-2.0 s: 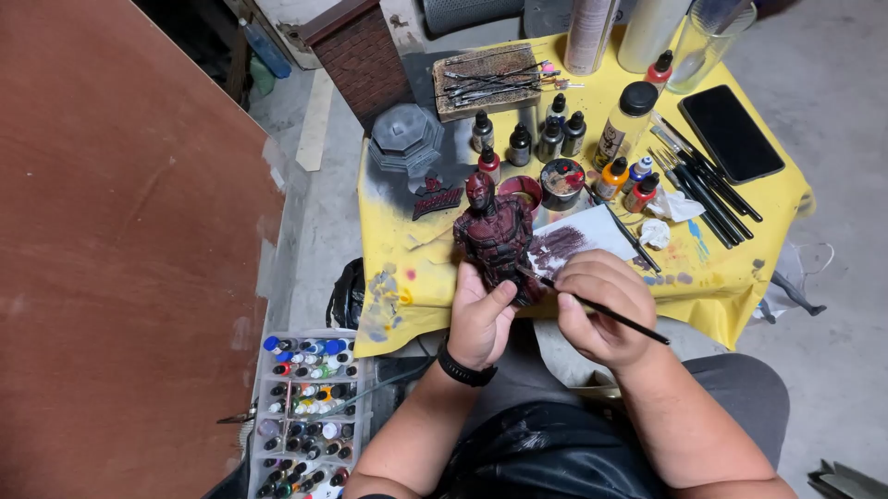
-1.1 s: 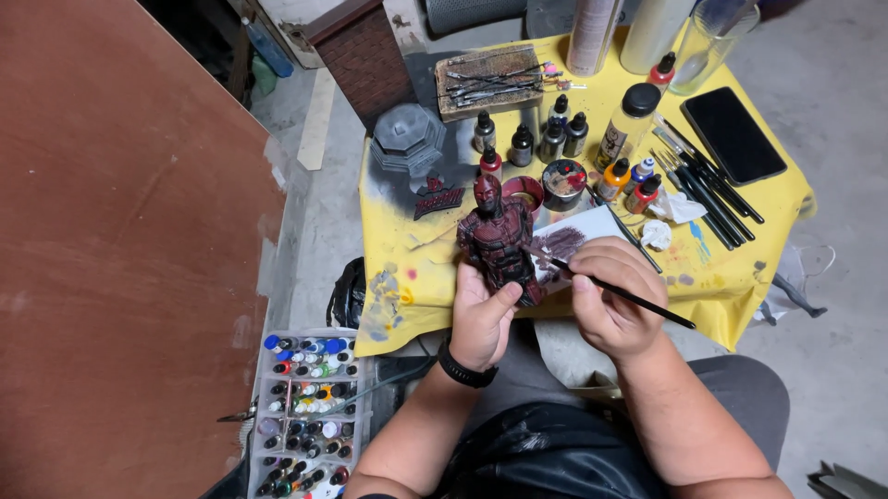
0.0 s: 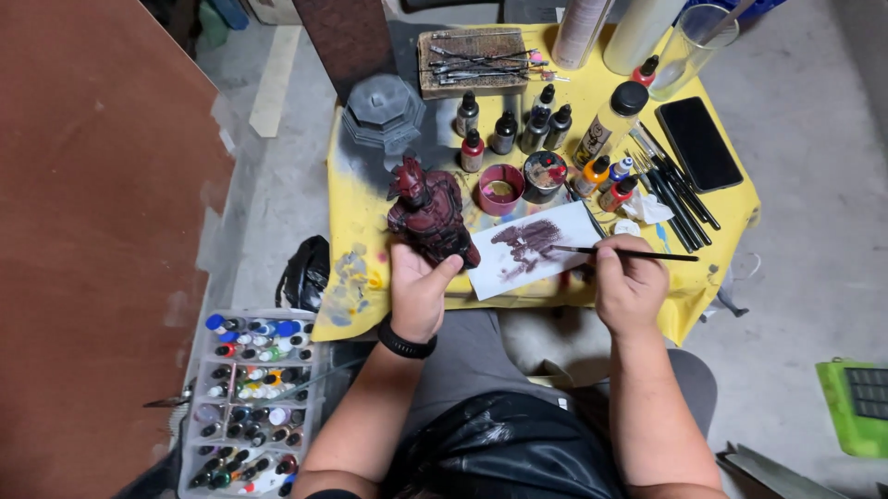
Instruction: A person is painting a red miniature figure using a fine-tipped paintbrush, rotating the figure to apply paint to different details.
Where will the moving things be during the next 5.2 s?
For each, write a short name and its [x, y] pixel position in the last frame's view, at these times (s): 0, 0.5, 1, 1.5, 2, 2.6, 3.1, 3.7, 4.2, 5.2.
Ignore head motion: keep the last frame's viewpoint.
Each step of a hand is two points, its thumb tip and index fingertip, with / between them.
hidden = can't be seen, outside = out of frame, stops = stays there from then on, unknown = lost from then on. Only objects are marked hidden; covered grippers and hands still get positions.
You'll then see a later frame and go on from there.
dark red and black miniature figure: [431, 216] [440, 217] [444, 214] [444, 213] [445, 208] stops
black fine-tipped paintbrush: [622, 254] [557, 183] [540, 167] [579, 249] [528, 247] [523, 250] [535, 244] [621, 205] [602, 228] [603, 252]
right hand: [609, 249]/[602, 248] [536, 181]/[535, 177] [521, 173]/[523, 172] [555, 248]/[550, 251] [510, 245]/[510, 250] [504, 250]/[504, 258] [520, 243]/[523, 245] [599, 208]/[593, 220] [584, 229]/[585, 234] [581, 251]/[579, 249]

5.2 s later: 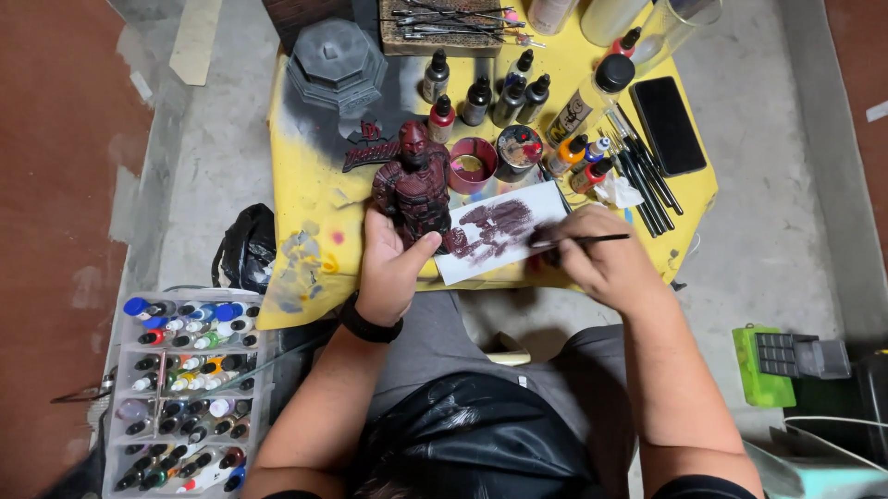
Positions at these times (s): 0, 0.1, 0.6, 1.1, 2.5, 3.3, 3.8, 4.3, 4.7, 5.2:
black fine-tipped paintbrush: [580, 241] [575, 240] [552, 252] [558, 231] [537, 288] [500, 303] [504, 306] stops
left hand: [439, 235]/[394, 184] [440, 235]/[394, 185] [439, 235]/[395, 185] [439, 236]/[395, 186] [433, 227]/[403, 190] [433, 224]/[405, 194] [434, 226]/[405, 194] [435, 227]/[406, 194] [435, 225]/[407, 197] [436, 229]/[400, 191]
right hand: [558, 240]/[554, 236] [553, 241]/[551, 238] [530, 252]/[531, 253] [542, 233]/[544, 235] [514, 280]/[511, 273] [476, 291]/[472, 279] [479, 294]/[474, 282] [477, 296]/[473, 284] [488, 304]/[480, 292] [485, 300]/[479, 291]

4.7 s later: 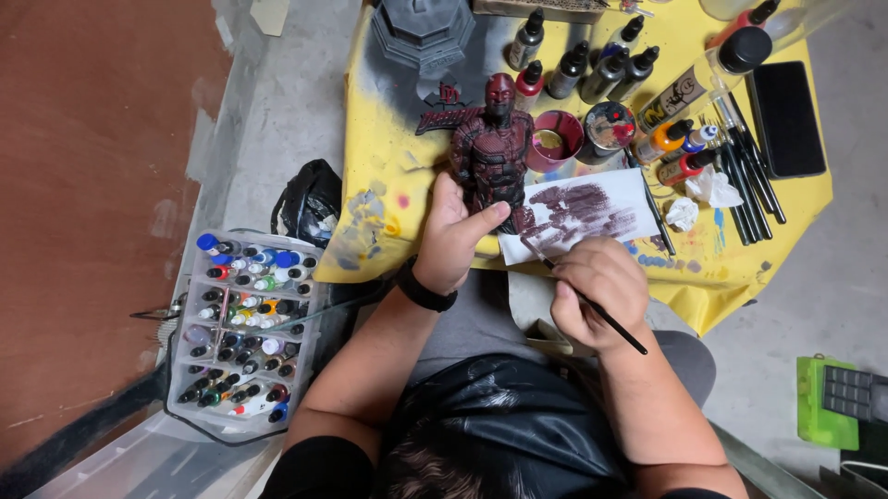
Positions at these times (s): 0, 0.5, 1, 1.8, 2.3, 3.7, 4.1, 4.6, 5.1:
black fine-tipped paintbrush: [581, 295] [580, 293] [585, 296] [604, 291] [606, 287] [601, 279] [601, 282] [608, 286] [600, 288]
left hand: [509, 197]/[482, 165] [508, 202]/[475, 158] [508, 203]/[475, 152] [489, 206]/[485, 161] [484, 207]/[481, 161] [472, 214]/[483, 166] stops
right hand: [559, 287]/[550, 274] [557, 283]/[549, 272] [562, 284]/[552, 275] [581, 276]/[566, 269] [586, 274]/[570, 266] [580, 263]/[565, 258] [578, 266]/[563, 264] [585, 270]/[567, 268] [574, 273]/[562, 272]

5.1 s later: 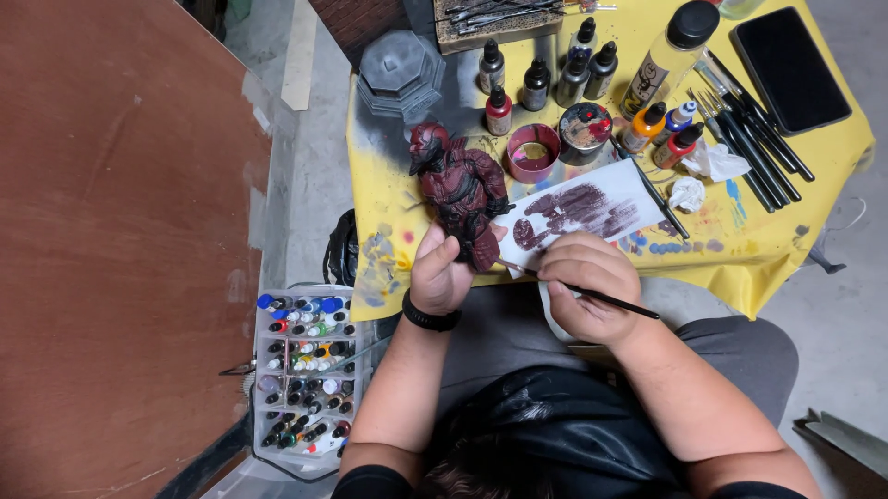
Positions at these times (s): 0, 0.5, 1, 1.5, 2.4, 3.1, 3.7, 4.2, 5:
dark red and black miniature figure: [461, 193] [460, 196] [460, 203] [461, 203] [462, 205] [463, 205] [470, 197] [471, 196] [480, 207]
black fine-tipped paintbrush: [576, 288] [605, 279] [571, 275] [567, 272] [581, 266] [576, 265] [595, 262] [591, 263] [649, 253]
left hand: [456, 237]/[461, 193] [459, 243]/[463, 196] [449, 246]/[468, 200] [451, 245]/[468, 202] [450, 250]/[466, 208] [452, 249]/[466, 204] [463, 240]/[461, 190] [467, 244]/[466, 195] [487, 253]/[461, 185]
right hand: [545, 279]/[538, 279] [581, 271]/[567, 268] [545, 267]/[536, 263] [541, 263]/[532, 260] [558, 258]/[547, 251] [550, 256]/[540, 251] [570, 248]/[562, 242] [567, 249]/[556, 241] [624, 239]/[615, 230]

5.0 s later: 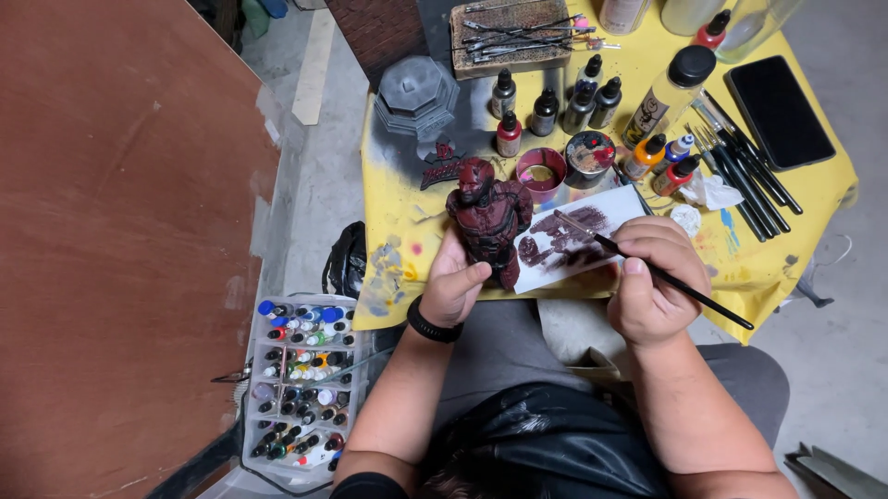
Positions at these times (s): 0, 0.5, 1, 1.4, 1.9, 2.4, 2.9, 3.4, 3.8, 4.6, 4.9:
dark red and black miniature figure: [490, 222] [494, 226] [503, 242] [505, 244] [506, 243] [507, 242] [515, 233] [516, 232] [515, 232] [522, 235] [528, 242]
black fine-tipped paintbrush: [652, 269] [656, 270] [640, 282] [618, 291] [619, 293] [614, 294] [612, 345] [588, 318] [582, 312] [640, 340] [681, 366]
left hand: [495, 266]/[472, 201] [498, 271]/[471, 207] [503, 279]/[482, 212] [504, 279]/[485, 217] [504, 280]/[486, 216] [504, 280]/[487, 218] [525, 272]/[486, 223] [526, 267]/[482, 218] [528, 268]/[484, 219] [527, 268]/[483, 222] [515, 270]/[476, 235]
right hand: [629, 255]/[620, 247] [634, 256]/[625, 251] [610, 268]/[601, 261] [581, 274]/[572, 266] [582, 276]/[574, 271] [581, 274]/[570, 271] [574, 329]/[570, 314] [554, 293]/[550, 278] [551, 293]/[549, 280] [607, 325]/[599, 312] [643, 345]/[636, 333]

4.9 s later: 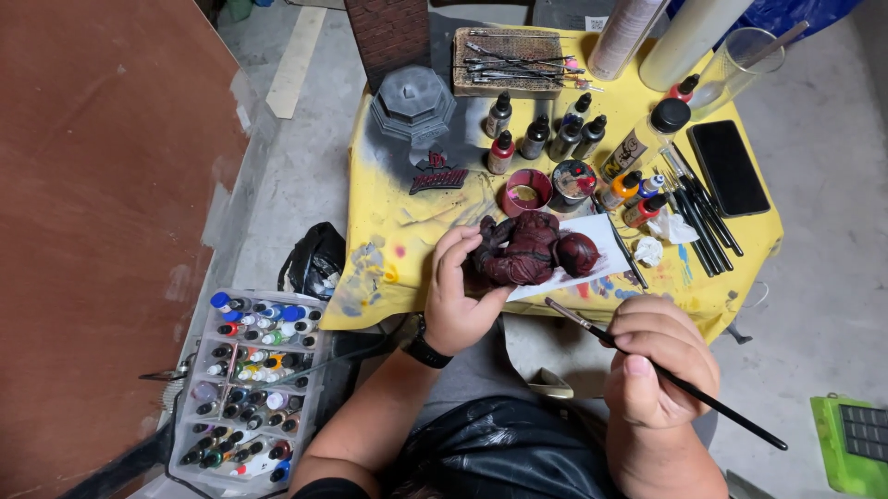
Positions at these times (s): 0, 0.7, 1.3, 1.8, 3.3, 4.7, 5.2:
dark red and black miniature figure: [524, 252] [525, 244] [526, 245] [525, 246] [489, 222] [475, 253] [463, 249]
black fine-tipped paintbrush: [665, 374] [649, 356] [654, 348] [640, 336] [551, 267] [561, 253] [617, 334]
left hand: [507, 278]/[478, 240] [505, 273]/[480, 239] [502, 271]/[480, 242] [504, 270]/[482, 242] [526, 258]/[476, 210] [451, 263]/[467, 248] [444, 258]/[449, 250]
right hand: [632, 353]/[624, 343] [616, 334]/[608, 323] [620, 325]/[609, 316] [607, 314]/[595, 308] [497, 271]/[538, 247] [519, 291]/[534, 241] [582, 313]/[585, 306]

